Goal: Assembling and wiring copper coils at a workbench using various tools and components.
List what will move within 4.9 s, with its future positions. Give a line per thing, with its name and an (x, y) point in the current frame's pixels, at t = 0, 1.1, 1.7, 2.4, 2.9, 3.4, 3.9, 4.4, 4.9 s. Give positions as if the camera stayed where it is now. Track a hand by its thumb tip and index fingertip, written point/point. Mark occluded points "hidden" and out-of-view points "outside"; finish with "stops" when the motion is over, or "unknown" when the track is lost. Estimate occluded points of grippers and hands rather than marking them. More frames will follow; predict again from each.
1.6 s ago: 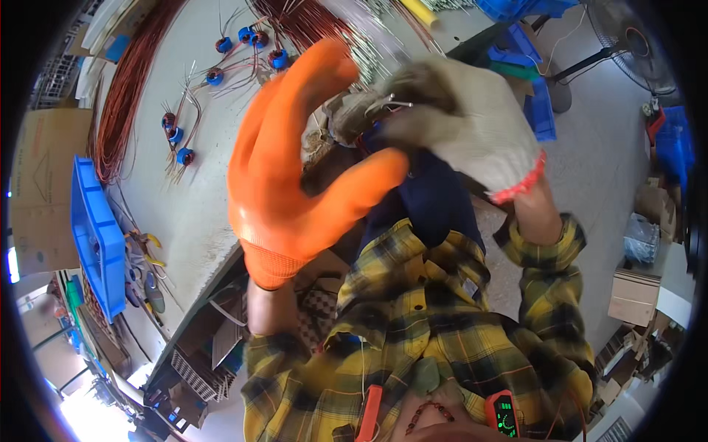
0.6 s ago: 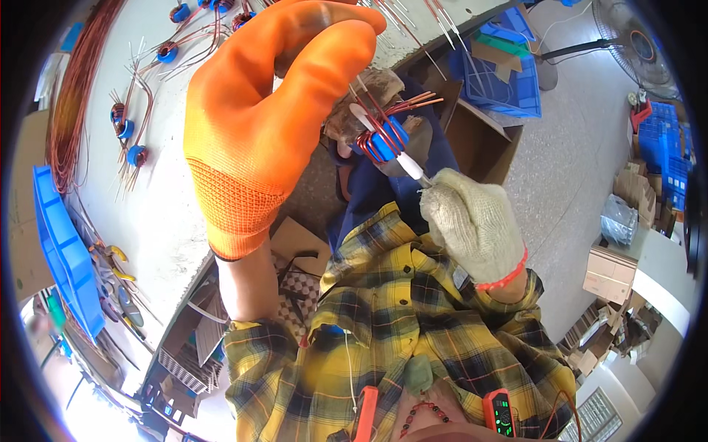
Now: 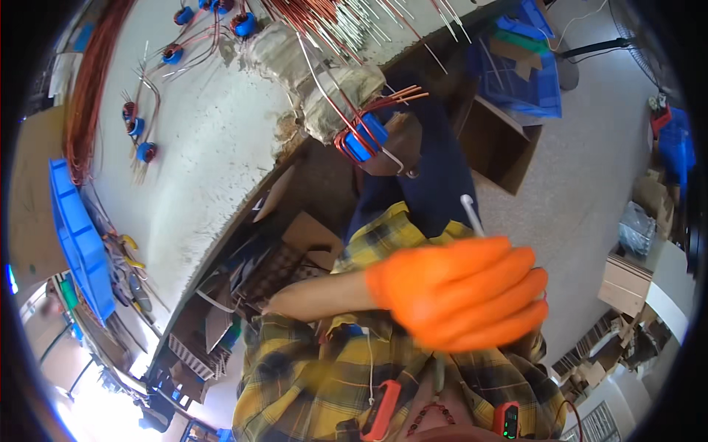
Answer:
white hook tool with yellow handle: (473, 218) hidden (461, 211) (404, 171) (412, 186) (417, 192) (422, 197) (489, 129) hidden
blue ring coil with copper wire: (363, 137) (363, 137) (363, 137) (378, 136) (379, 144) (395, 138) (385, 136) (380, 122) hidden
left hand: (510, 300)/(520, 276) (498, 274)/(494, 208) (494, 289)/(503, 268) (311, 71)/(305, 38) (482, 289)/(475, 251) (366, 165)/(344, 100) (366, 157)/(351, 100) (379, 151)/(353, 91) (334, 155)/(293, 107)
right hand: (462, 260)/(458, 254) (464, 191)/(431, 183) (446, 282)/(437, 266) (422, 187)/(410, 212) (435, 255)/(431, 275) (458, 230)/(452, 230) (440, 224)/(443, 218) (424, 180)/(441, 153) unknown

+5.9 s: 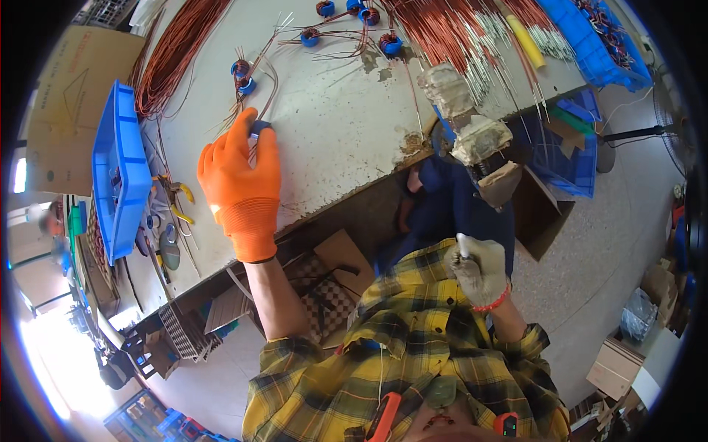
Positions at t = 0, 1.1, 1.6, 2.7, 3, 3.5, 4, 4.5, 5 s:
white hook tool with yellow handle: (462, 248) (531, 176) (558, 175) (518, 182) (504, 146) (516, 171) (506, 218) (484, 207) (501, 306)
blue ring coil with copper wire: (261, 130) (464, 196) (474, 161) (483, 163) (488, 161) (494, 161) (489, 167) (469, 143) (482, 154)
left hand: (264, 132)/(251, 114) (430, 247)/(433, 163) (456, 209)/(450, 176) (462, 226)/(463, 172) (449, 227)/(469, 208) (458, 143)/(446, 95) (438, 124)/(439, 99) (463, 92)/(456, 54) (475, 193)/(492, 163)
right hand: (449, 257)/(452, 262) (483, 202)/(484, 203) (518, 190)/(511, 178) (481, 205)/(492, 181) (493, 201)/(474, 180) (509, 194)/(487, 193) (511, 246)/(516, 246) (486, 247)/(493, 245) (515, 329)/(510, 335)

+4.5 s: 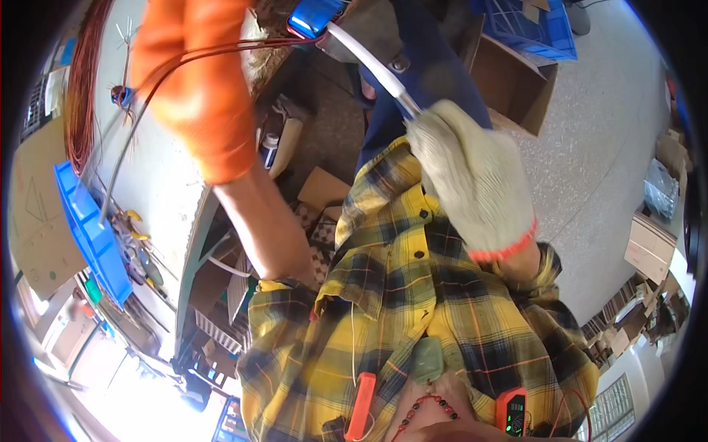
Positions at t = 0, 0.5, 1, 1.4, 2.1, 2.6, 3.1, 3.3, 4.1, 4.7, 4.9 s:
white hook tool with yellow handle: (392, 85) (488, 207) (461, 95) (377, 66) (440, 112) (464, 145) (514, 157) (461, 102) (538, 154) (436, 118) (419, 119)
blue ring coil with copper wire: (315, 15) (315, 16) (314, 18) (312, 40) outside outside (302, 5) (322, 11) (319, 19) (326, 30) (329, 34)
left hand: outside (269, 72)/(246, 17) (236, 70)/(227, 44) outside (287, 51)/outside (259, 54)/(263, 11) (273, 76)/(238, 18) outside (350, 86)/(401, 43) outside outside
right hand: (416, 138)/(431, 131) (513, 235)/(511, 243) (480, 137)/(480, 131) (424, 104)/(450, 103) (447, 152)/(453, 139) (469, 159)/(465, 194) (514, 196)/(506, 201) (480, 132)/(483, 129) (538, 193)/(537, 206) (464, 153)/(459, 148) (449, 142)/(452, 148)

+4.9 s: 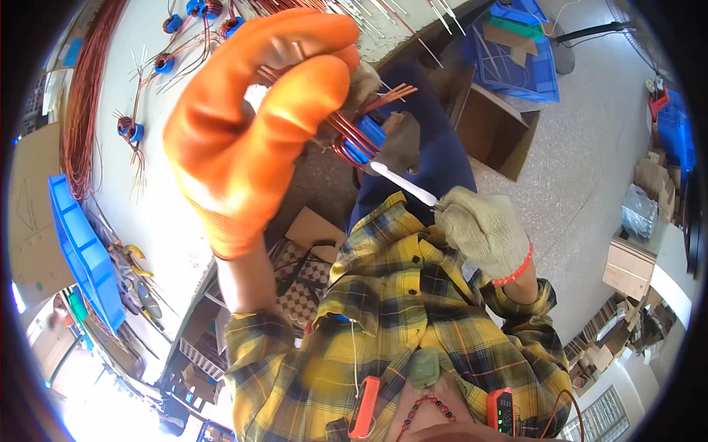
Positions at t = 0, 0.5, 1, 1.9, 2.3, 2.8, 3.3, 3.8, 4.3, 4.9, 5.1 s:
white hook tool with yellow handle: (418, 192) (393, 161) (385, 169) (431, 195) (446, 204) (393, 159) (370, 160) (385, 188) (443, 194) (393, 209) (452, 142)
blue ring coil with copper wire: (361, 139) (364, 136) (343, 130) (343, 130) (343, 130) (366, 130) (340, 131) (338, 136) (338, 136) (338, 136) (366, 133)
left hand: (316, 84)/(319, 32) (303, 57)/(308, 24) (476, 277)/(485, 254) (367, 194)/(383, 129) (501, 278)/(504, 260) (313, 55)/(319, 31) (295, 54)/(307, 30) (495, 282)/(488, 245) (514, 270)/(502, 235) (405, 222)/(414, 185) (352, 163)/(354, 103)
right hand: (442, 214)/(443, 217) (419, 196)/(428, 189) (425, 239)/(413, 231) (403, 214)/(394, 201) (446, 257)/(443, 255) (417, 208)/(409, 216) (396, 211)/(385, 203) (411, 212)/(410, 210) (466, 254)/(457, 256) (438, 226)/(437, 225) (455, 193)/(451, 204)

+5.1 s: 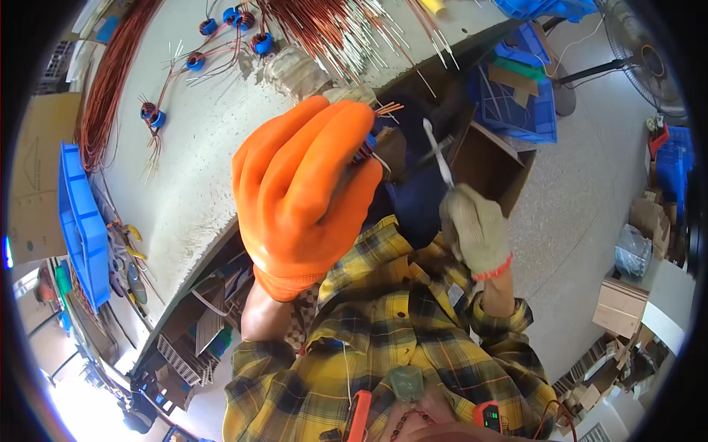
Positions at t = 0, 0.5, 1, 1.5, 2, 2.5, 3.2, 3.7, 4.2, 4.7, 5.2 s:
white hook tool with yellow handle: (444, 167) (447, 139) outside (512, 50) outside outside outside outside (387, 163) (384, 125) (475, 116)
blue ring coil with copper wire: (365, 147) (385, 138) outside outside outside hidden hidden hidden hidden hidden hidden
blue ring coil with copper wire: (156, 118) (156, 118) (156, 118) (167, 135) (175, 141) (177, 146) (176, 138) (178, 146) (133, 173) (325, 163) (344, 139)
left hand: (349, 168)/(356, 113) (375, 160)/(365, 103) (168, 129)/(145, 106) (172, 132)/(163, 118) (179, 140)/(165, 119) (185, 149)/(174, 134) (182, 142)/(169, 121) (186, 148)/(177, 133) (123, 177)/(119, 140) (282, 193)/(296, 152) (332, 181)/(308, 148)
right hand: (442, 214)/(439, 225) (398, 176)/(416, 167) outside/(490, 14) (484, 61)/(477, 68) outside outside outside unknown

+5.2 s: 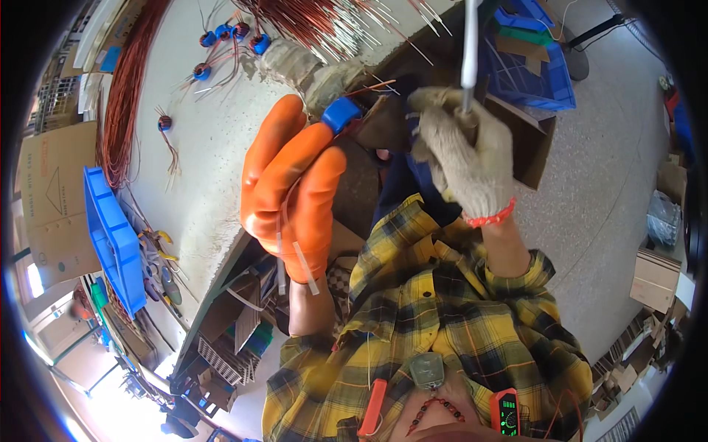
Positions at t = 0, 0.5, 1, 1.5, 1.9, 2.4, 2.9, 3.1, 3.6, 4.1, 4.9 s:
white hook tool with yellow handle: (469, 75) (444, 136) (438, 164) (435, 100) (463, 131) (393, 135) (454, 201) (469, 210) (503, 231) (402, 140) (461, 218)
blue ring coil with copper wire: (342, 115) (345, 117) (352, 111) (355, 108) (351, 116) (344, 119) (321, 112) (328, 115) (348, 111) (361, 111) (297, 88)
metal vise handle: hidden hidden (388, 164) (407, 144) (399, 151) (399, 151) hidden hidden hidden hidden hidden
left hand: (338, 156)/(311, 129) (353, 155)/(331, 132) (357, 156)/(326, 119) (353, 182)/(321, 155) (316, 126)/(280, 76) (316, 39)/(310, 20) (290, 190)/(241, 91) (338, 177)/(302, 129) (307, 158)/(306, 124) (311, 58)/(317, 39) (334, 158)/(211, 68)
right hand: (411, 117)/(408, 108) (405, 173)/(394, 180) (365, 220)/(380, 201) (415, 142)/(403, 151) (453, 155)/(443, 161) (426, 170)/(447, 163) (463, 249)/(459, 241) (470, 246)/(470, 224) (503, 262)/(496, 263) (409, 178)/(431, 178) (472, 257)/(471, 264)

